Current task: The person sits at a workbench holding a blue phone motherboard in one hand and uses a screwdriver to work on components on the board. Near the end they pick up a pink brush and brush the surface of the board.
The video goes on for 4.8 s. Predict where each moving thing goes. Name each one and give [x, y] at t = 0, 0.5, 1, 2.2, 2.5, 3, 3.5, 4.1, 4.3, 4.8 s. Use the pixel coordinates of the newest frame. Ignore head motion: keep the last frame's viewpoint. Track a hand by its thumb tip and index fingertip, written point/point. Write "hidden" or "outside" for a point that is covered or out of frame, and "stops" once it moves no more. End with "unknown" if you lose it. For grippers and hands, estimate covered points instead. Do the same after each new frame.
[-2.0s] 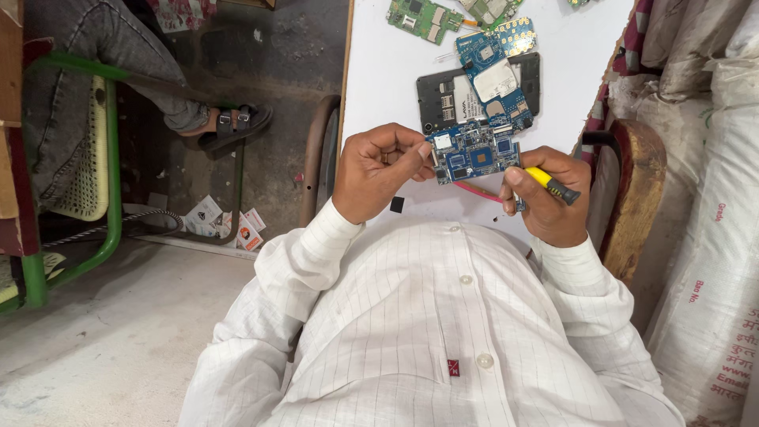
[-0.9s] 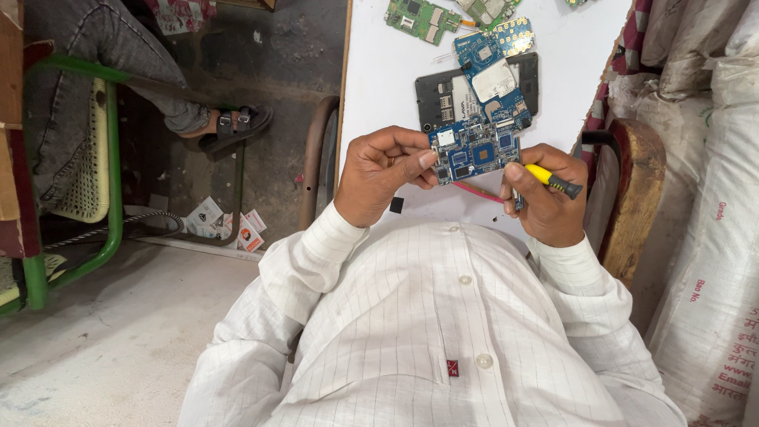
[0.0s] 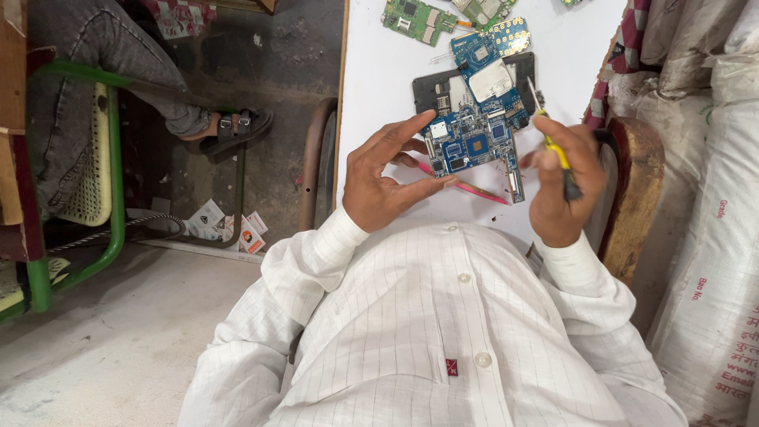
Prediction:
blue phone motherboard: [472, 142] [478, 150] [475, 149] [460, 143] [457, 136] [457, 133] [473, 149] [479, 163] [475, 168] [473, 171]
yellow and black screwdriver: [554, 149] [500, 199] [498, 204] [584, 151] [540, 153] [532, 158] [540, 164] [546, 169] [544, 172] [538, 180]
left hand: [451, 184]/[431, 110] [452, 192]/[440, 120] [452, 191]/[436, 117] [439, 184]/[417, 113] [436, 178]/[410, 103] [439, 177]/[414, 107] [451, 188]/[428, 132] [457, 196]/[441, 150] [454, 196]/[439, 157] [450, 194]/[438, 160]
right hand: [547, 155]/[537, 129] [486, 196]/[492, 186] [489, 203]/[487, 190] [578, 140]/[571, 136] [531, 162]/[523, 150] [523, 167]/[517, 155] [522, 168]/[522, 157] [525, 176]/[526, 163] [520, 181]/[521, 166] [511, 186]/[510, 172]

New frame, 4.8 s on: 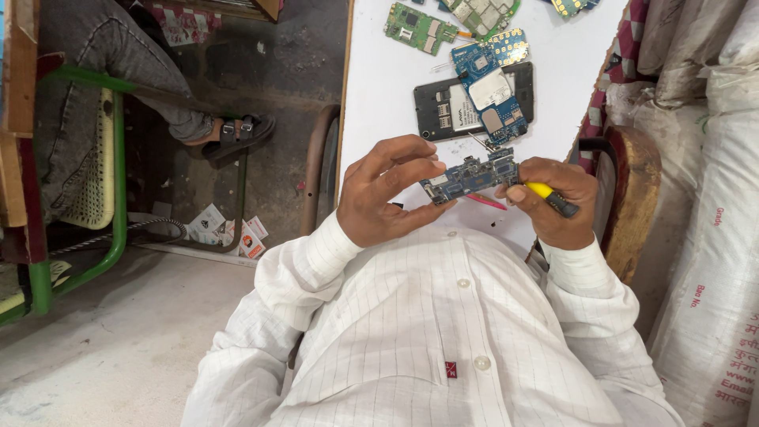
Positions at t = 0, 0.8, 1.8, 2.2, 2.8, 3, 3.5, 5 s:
blue phone motherboard: [473, 178] [461, 173] [464, 142] [460, 142] [469, 157] [469, 155] [468, 157] [473, 149]
yellow and black screwdriver: [537, 187] [519, 189] [518, 162] [517, 164] [529, 176] [529, 174] [529, 174] [544, 185]
left hand: [450, 201]/[439, 166] [447, 197]/[462, 145] [457, 175]/[441, 111] [449, 178]/[430, 115] [458, 193]/[437, 130] [460, 192]/[439, 129] [461, 193]/[436, 133] [463, 187]/[432, 121]
right hand: [510, 192]/[510, 179] [494, 193]/[495, 185] [502, 162]/[490, 156] [498, 166]/[490, 158] [507, 176]/[505, 173] [509, 172]/[504, 171] [508, 173]/[504, 172] [542, 194]/[527, 170]

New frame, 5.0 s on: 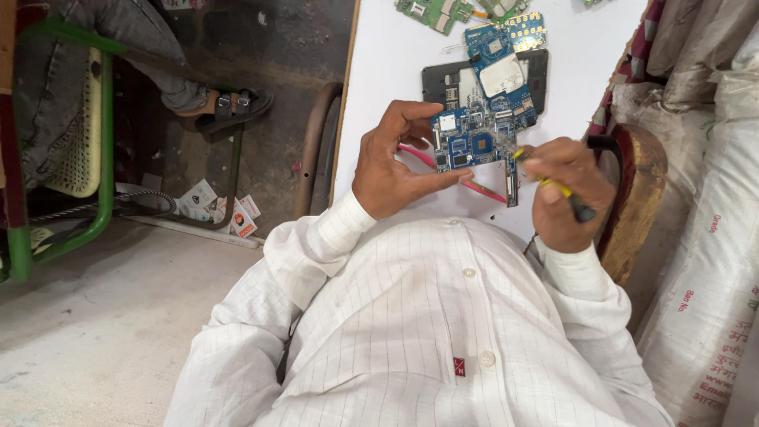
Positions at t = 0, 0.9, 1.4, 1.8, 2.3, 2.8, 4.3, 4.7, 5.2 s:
blue phone motherboard: [478, 139] [476, 144] [467, 138] [471, 144] [475, 143] [489, 135] [484, 154] [466, 135] [469, 136]
yellow and black screwdriver: [548, 180] [490, 216] [534, 157] [539, 160] [542, 157] [554, 153] [550, 159] [564, 148] [548, 165]
left hand: [465, 177]/[438, 107] [429, 129]/[432, 114] [418, 123]/[420, 113] [423, 129]/[424, 120] [424, 128]/[426, 120] [463, 183]/[446, 93] [465, 195]/[457, 121] [448, 173]/[435, 100] [450, 173]/[438, 97]
right hand: [545, 189]/[531, 164] [478, 214]/[474, 207] [515, 160]/[515, 148] [512, 167]/[521, 153] [517, 163]/[528, 149] [526, 157]/[538, 144] [525, 168]/[535, 156] [563, 167]/[552, 130] [545, 163]/[531, 149]

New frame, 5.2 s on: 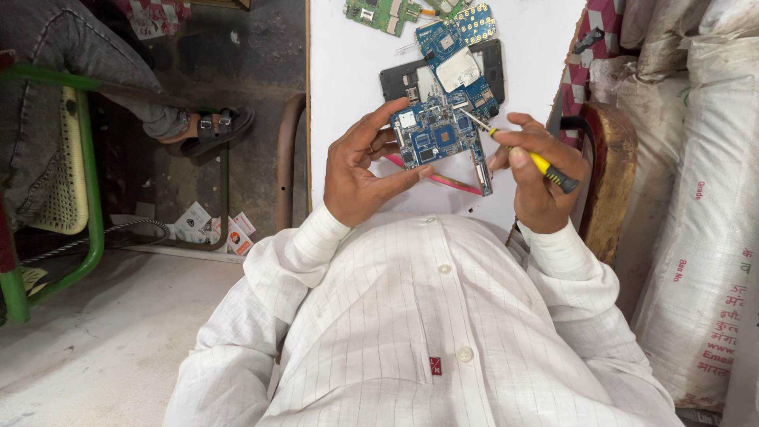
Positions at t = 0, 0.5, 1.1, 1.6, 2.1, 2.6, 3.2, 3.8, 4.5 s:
blue phone motherboard: [440, 132] [457, 138] [448, 129] [447, 124] [453, 119] [448, 117] [456, 122] [444, 116] [438, 117]
yellow and black screwdriver: [522, 152] [488, 182] [508, 182] [521, 136] [532, 129] [528, 144] [485, 180] [523, 156] [525, 152]
left hand: [427, 170]/[405, 97] [441, 179]/[425, 104] [435, 170]/[411, 94] [433, 166]/[405, 89] [426, 159]/[404, 83] [431, 160]/[406, 85] [439, 163]/[417, 90] [427, 156]/[400, 87] [422, 158]/[395, 88]
right hand: [518, 151]/[503, 138] [483, 183]/[481, 160] [507, 185]/[499, 170] [501, 146]/[517, 122] [499, 150]/[525, 109] [512, 154]/[523, 130] [474, 180]/[471, 167] [515, 156]/[514, 141] [515, 154]/[517, 136]

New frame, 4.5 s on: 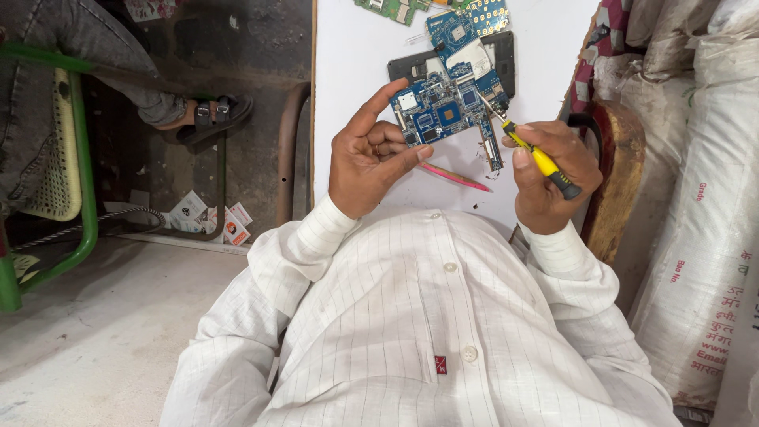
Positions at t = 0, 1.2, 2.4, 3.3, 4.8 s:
blue phone motherboard: [444, 110] [449, 118] [452, 120] [426, 93] [446, 104]
yellow and black screwdriver: [530, 148] [538, 141] [524, 153] [542, 149] [492, 177]
left hand: [426, 152]/[400, 79] [430, 157]/[409, 86] [430, 160]/[411, 88] [415, 139]/[380, 73] [435, 151]/[403, 78]
right hand: [520, 150]/[523, 132] [526, 142]/[527, 125] [514, 151]/[512, 137] [534, 148]/[535, 133] [478, 175]/[477, 165]

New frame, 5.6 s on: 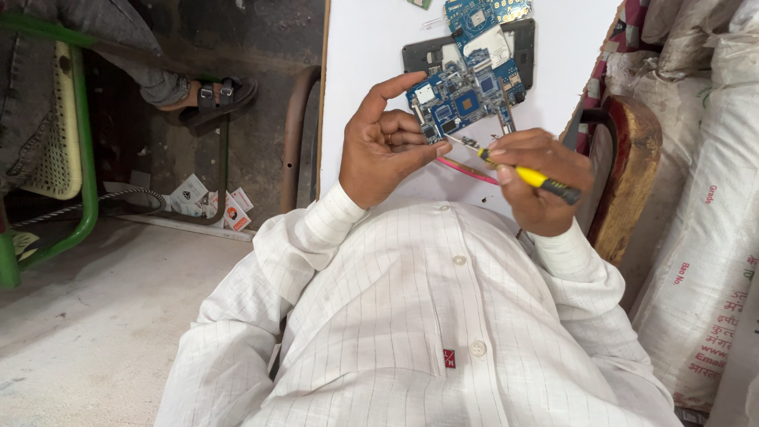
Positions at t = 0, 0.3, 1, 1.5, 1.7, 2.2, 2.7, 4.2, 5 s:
blue phone motherboard: [461, 101] [456, 100] [464, 106] [464, 105] [466, 110] [469, 114] [470, 116] [463, 115] [460, 117]
yellow and black screwdriver: [514, 167] [533, 161] [514, 165] [498, 171] [507, 167] [505, 168] [501, 169] [543, 147] [599, 118]
left hand: [442, 148]/[421, 74] [438, 145]/[415, 73] [445, 152]/[423, 79] [446, 153]/[425, 81] [447, 156]/[428, 84] [450, 160]/[432, 90] [451, 161]/[432, 91] [443, 157]/[424, 88] [439, 155]/[423, 88]
right hand: [503, 164]/[498, 156] [522, 151]/[520, 143] [498, 162]/[497, 150] [490, 166]/[489, 155] [497, 162]/[495, 149] [491, 164]/[490, 149] [491, 164]/[490, 150] [535, 144]/[529, 131] [588, 113]/[582, 97]

